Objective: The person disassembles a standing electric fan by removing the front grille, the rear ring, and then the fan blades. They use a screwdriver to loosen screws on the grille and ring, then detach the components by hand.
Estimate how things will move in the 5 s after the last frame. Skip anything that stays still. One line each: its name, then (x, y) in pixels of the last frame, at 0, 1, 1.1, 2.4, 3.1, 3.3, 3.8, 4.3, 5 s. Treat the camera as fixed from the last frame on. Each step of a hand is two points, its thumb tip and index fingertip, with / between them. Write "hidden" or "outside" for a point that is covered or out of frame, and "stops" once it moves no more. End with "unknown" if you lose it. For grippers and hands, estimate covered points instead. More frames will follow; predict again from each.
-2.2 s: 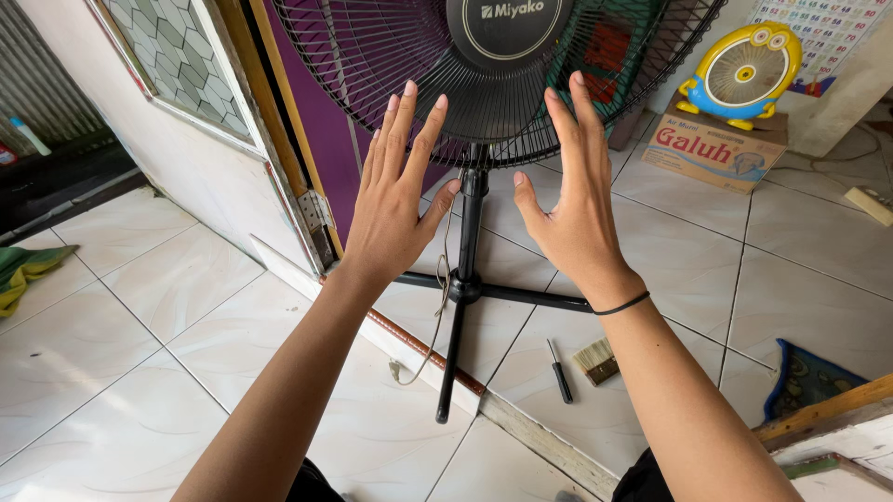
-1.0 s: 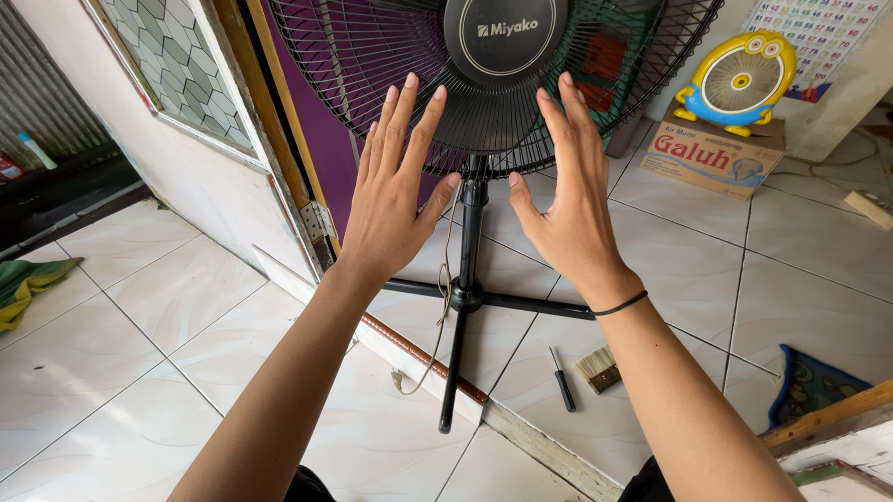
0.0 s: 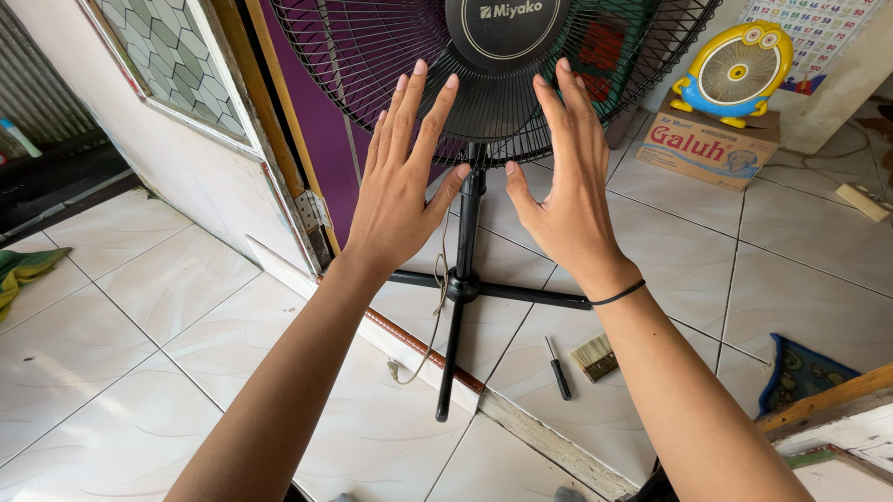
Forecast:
black-handled screwdriver: (557, 370) (557, 370) (557, 370) (555, 361) (558, 303) (561, 262) (548, 221) (526, 222) (519, 206)
left hand: (470, 167)/(451, 86) (503, 192)/(486, 118) (505, 196)/(487, 123) (486, 247)/(473, 196) (480, 245)/(468, 190) (483, 238)/(470, 184) (502, 230)/(494, 190) (530, 208)/(524, 207) (523, 183)/(520, 191)
right hand: (511, 166)/(540, 80) (530, 198)/(562, 120) (531, 201)/(565, 124) (547, 365)/(558, 355) (552, 305)/(560, 298) (557, 269)/(565, 260) (538, 226)/(557, 215) (516, 231)/(538, 215) (519, 212)/(516, 201)

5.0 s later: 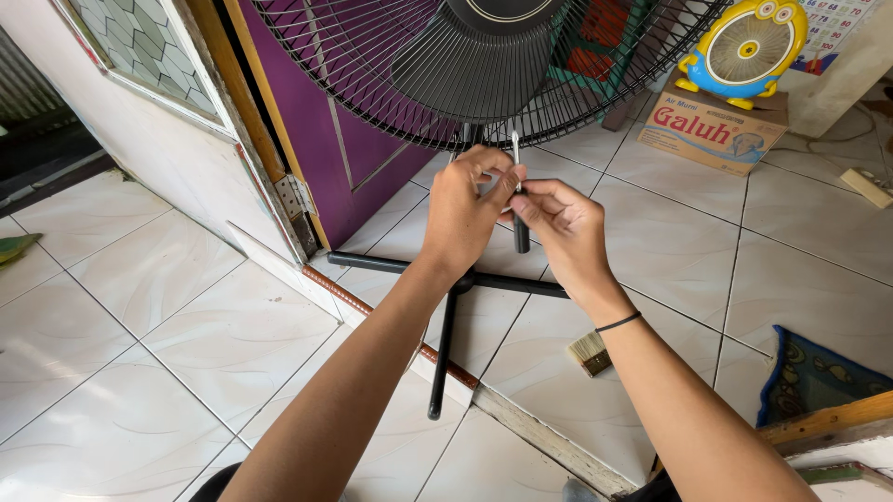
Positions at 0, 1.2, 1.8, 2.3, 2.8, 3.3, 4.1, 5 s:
black-handled screwdriver: (519, 197) (499, 205) (516, 206) (534, 178) (539, 161) (542, 149) stops
left hand: (523, 170)/(519, 178) (486, 160)/(500, 159) (492, 174)/(508, 176) (492, 180)/(506, 169) (455, 163)/(452, 153) (452, 153)/(465, 148) stops
right hand: (517, 202)/(513, 188) (512, 204)/(492, 189) (529, 208)/(511, 193) (548, 173)/(540, 181) (547, 147)/(540, 162) (549, 134)/(542, 147) stops

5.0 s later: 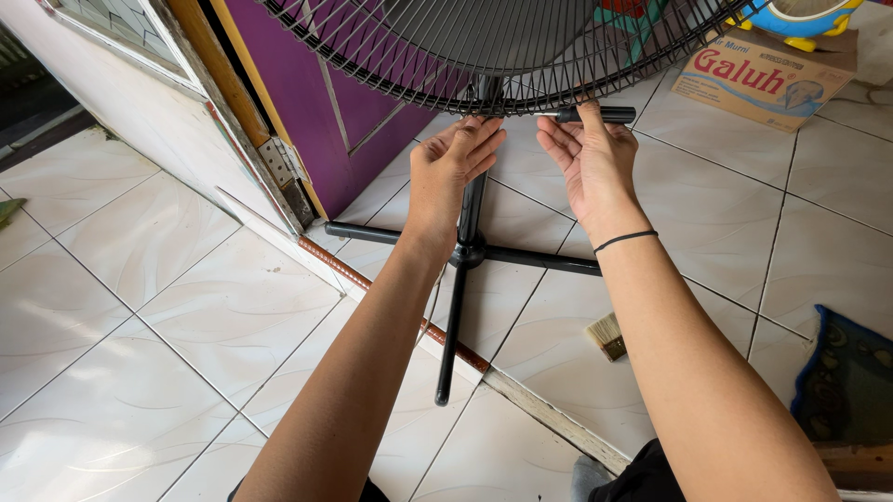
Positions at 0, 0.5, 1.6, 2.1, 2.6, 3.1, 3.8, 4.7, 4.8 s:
left hand: (469, 120)/(488, 114) (469, 120)/(488, 115) (617, 397)/(632, 400) (627, 422)/(645, 417) (593, 369)/(609, 364) (447, 150)/(453, 157) (458, 139)/(475, 120) (465, 132)/(471, 116) (467, 132)/(471, 116)
right hand: (583, 92)/(573, 115) (591, 92)/(600, 108) (586, 103)/(590, 120) (595, 99)/(593, 120) (592, 101)/(592, 123) (598, 96)/(602, 117) (597, 90)/(604, 99) stops

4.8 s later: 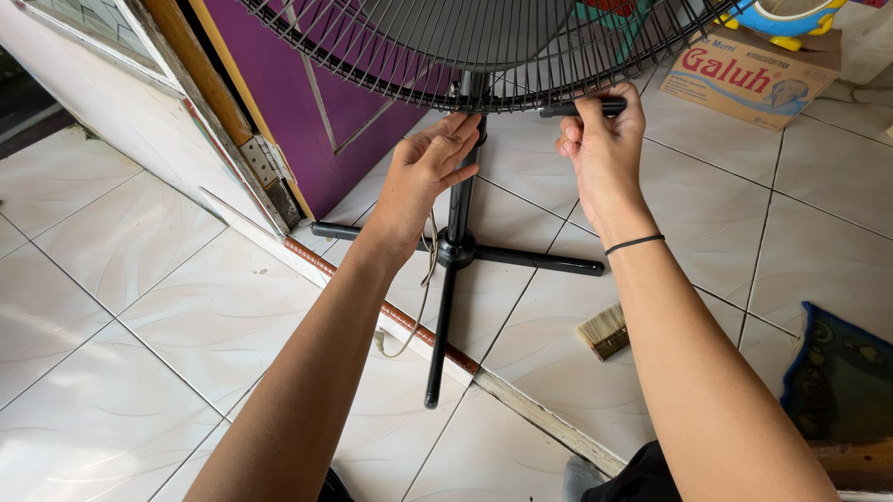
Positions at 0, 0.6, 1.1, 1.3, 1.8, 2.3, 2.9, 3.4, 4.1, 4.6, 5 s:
left hand: (452, 129)/(457, 112) (424, 93)/(380, 88) (425, 85)/(368, 94) (429, 82)/(374, 94) (434, 85)/(389, 87) (434, 89)/(380, 96) (433, 87)/(376, 99) (433, 89)/(374, 102) (433, 90)/(373, 105) (434, 89)/(377, 100) (436, 89)/(381, 99)

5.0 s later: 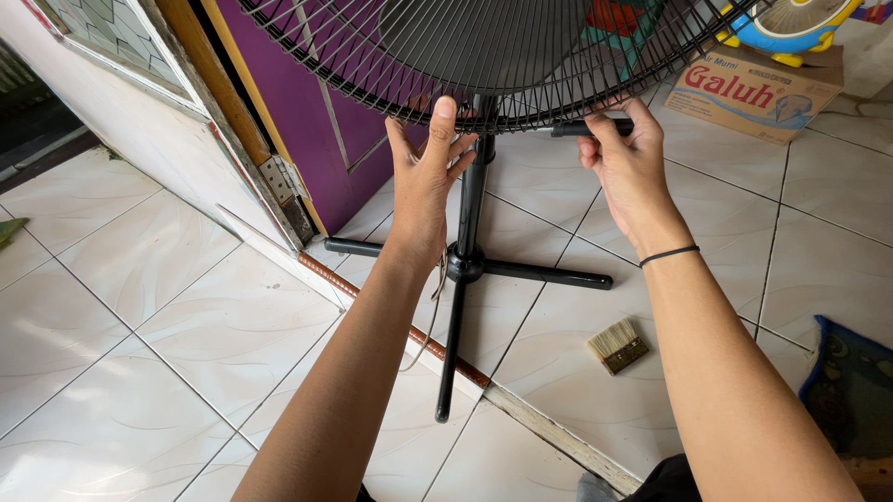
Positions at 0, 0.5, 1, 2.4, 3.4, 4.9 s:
left hand: (449, 112)/(395, 119) (426, 98)/(368, 91) (407, 82)/(346, 62) (416, 77)/(339, 67) (414, 79)/(337, 72) (420, 66)/(350, 64)

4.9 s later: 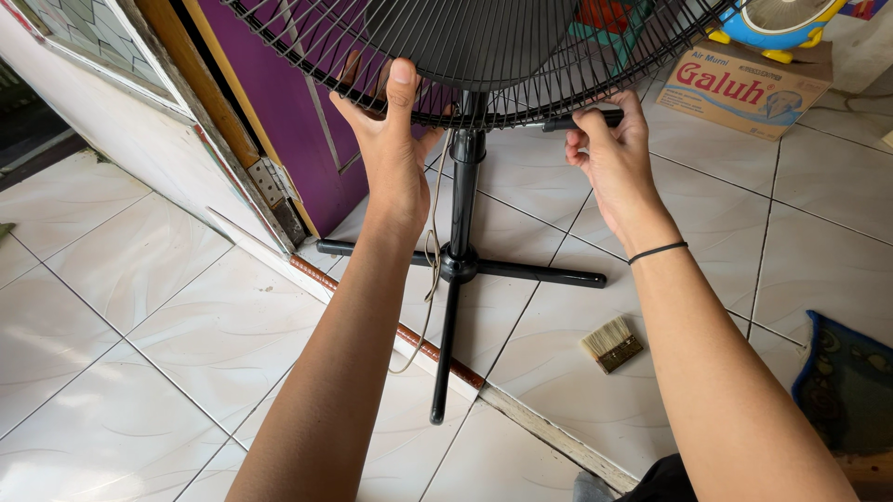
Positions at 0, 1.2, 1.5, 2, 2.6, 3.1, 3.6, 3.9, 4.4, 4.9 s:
black-handled screwdriver: (562, 123) (559, 125) (559, 126) (560, 125) (560, 125) (559, 127) (558, 128) (562, 129) (571, 130) (573, 139)
right hand: (581, 111)/(587, 109) (575, 108)/(580, 112) (575, 109)/(578, 114) (577, 112)/(582, 113) (575, 113)/(582, 113) (575, 117)/(581, 113) (573, 117)/(579, 115) (575, 120)/(578, 119) (585, 121)/(595, 115) (591, 129)/(599, 128)

